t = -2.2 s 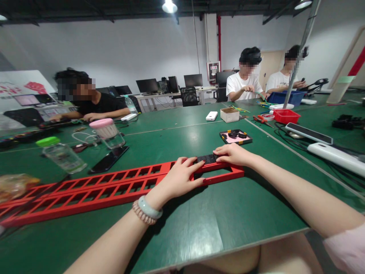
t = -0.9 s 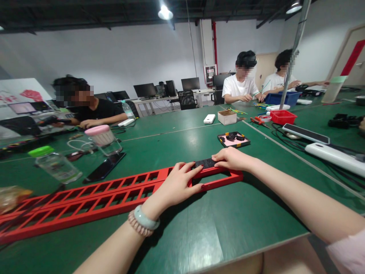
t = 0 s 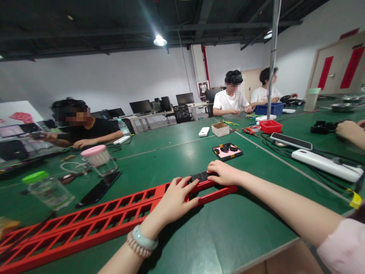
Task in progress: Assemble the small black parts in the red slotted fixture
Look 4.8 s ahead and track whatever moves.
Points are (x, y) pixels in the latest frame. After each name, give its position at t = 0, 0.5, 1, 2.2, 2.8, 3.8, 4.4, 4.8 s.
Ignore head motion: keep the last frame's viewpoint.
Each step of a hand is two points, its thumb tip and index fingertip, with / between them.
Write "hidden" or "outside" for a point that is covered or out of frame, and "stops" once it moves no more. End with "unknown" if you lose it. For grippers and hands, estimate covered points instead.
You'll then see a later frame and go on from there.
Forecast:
small black plastic part: (225, 149) (225, 149) hidden hidden hidden (226, 151) (215, 161) (202, 182)
left hand: (200, 199)/(200, 180) (200, 198)/(200, 180) (200, 199)/(200, 180) (201, 199)/(200, 180) (200, 199)/(201, 180) (201, 199)/(198, 177) (200, 201)/(193, 191) (201, 201)/(194, 193)
right hand: (209, 178)/(209, 176) (207, 179)/(210, 178) (227, 151)/(225, 147) (225, 154)/(224, 154) (227, 155)/(225, 153) (225, 154)/(223, 151) (214, 166)/(210, 157) (204, 189)/(198, 177)

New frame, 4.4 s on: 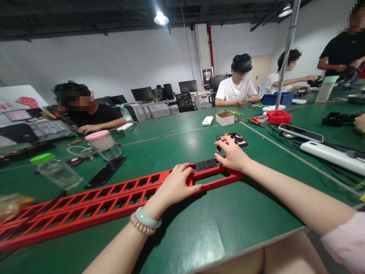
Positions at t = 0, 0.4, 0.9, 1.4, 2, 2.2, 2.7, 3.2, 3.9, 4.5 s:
small black plastic part: (218, 149) (205, 169) (202, 176) (202, 176) (201, 180) stops
right hand: (217, 155)/(213, 146) (206, 176)/(200, 165) (203, 182)/(197, 173) (202, 184)/(196, 175) (202, 186)/(196, 180) stops

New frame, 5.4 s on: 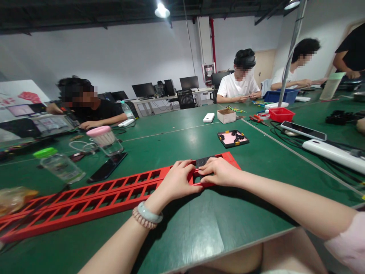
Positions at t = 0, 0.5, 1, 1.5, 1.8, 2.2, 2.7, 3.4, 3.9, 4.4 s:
small black plastic part: (237, 142) (237, 142) (237, 142) (238, 140) (238, 139) (238, 138) (237, 138) (228, 138) (211, 167) (208, 171)
right hand: (203, 181)/(200, 181) (202, 185)/(202, 179) (204, 189)/(202, 182) (219, 149)/(216, 149) (234, 141)/(236, 135) (234, 141)/(236, 137) (234, 141)/(234, 136) (225, 140)/(225, 138) (212, 179)/(208, 165) (206, 182)/(204, 168)

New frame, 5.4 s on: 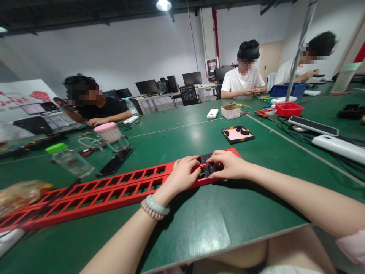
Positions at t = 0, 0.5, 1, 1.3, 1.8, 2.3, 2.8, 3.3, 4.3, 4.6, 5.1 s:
right hand: (211, 178)/(206, 166) (211, 179)/(207, 165) (211, 178)/(212, 170) (211, 178)/(215, 172) (212, 178)/(214, 173) (212, 178)/(214, 173) (211, 176)/(213, 173) (211, 177)/(211, 171) (211, 178)/(211, 174) stops

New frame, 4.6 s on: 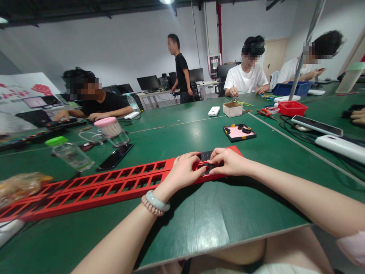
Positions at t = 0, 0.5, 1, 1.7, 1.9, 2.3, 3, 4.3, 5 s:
small black plastic part: (246, 131) (246, 131) (246, 131) (246, 131) hidden hidden hidden (245, 128) (238, 130)
right hand: (211, 174)/(211, 171) (211, 174)/(210, 172) (208, 176)/(208, 170) (216, 149)/(216, 146) (236, 132)/(236, 131) (241, 134)/(240, 133) (238, 132)/(236, 133) (241, 133)/(246, 124) (233, 133)/(236, 126)

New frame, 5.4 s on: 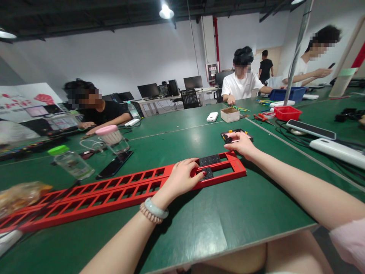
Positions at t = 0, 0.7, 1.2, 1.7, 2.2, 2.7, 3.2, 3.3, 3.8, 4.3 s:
small black plastic part: (229, 141) (219, 153) (214, 167) (214, 168) stops
right hand: (225, 146)/(229, 139) (217, 163)/(219, 153) (216, 177)/(214, 164) (215, 179)/(214, 167) (213, 180)/(213, 169) (213, 181)/(212, 169) (213, 180)/(213, 170) (214, 181)/(213, 170) stops

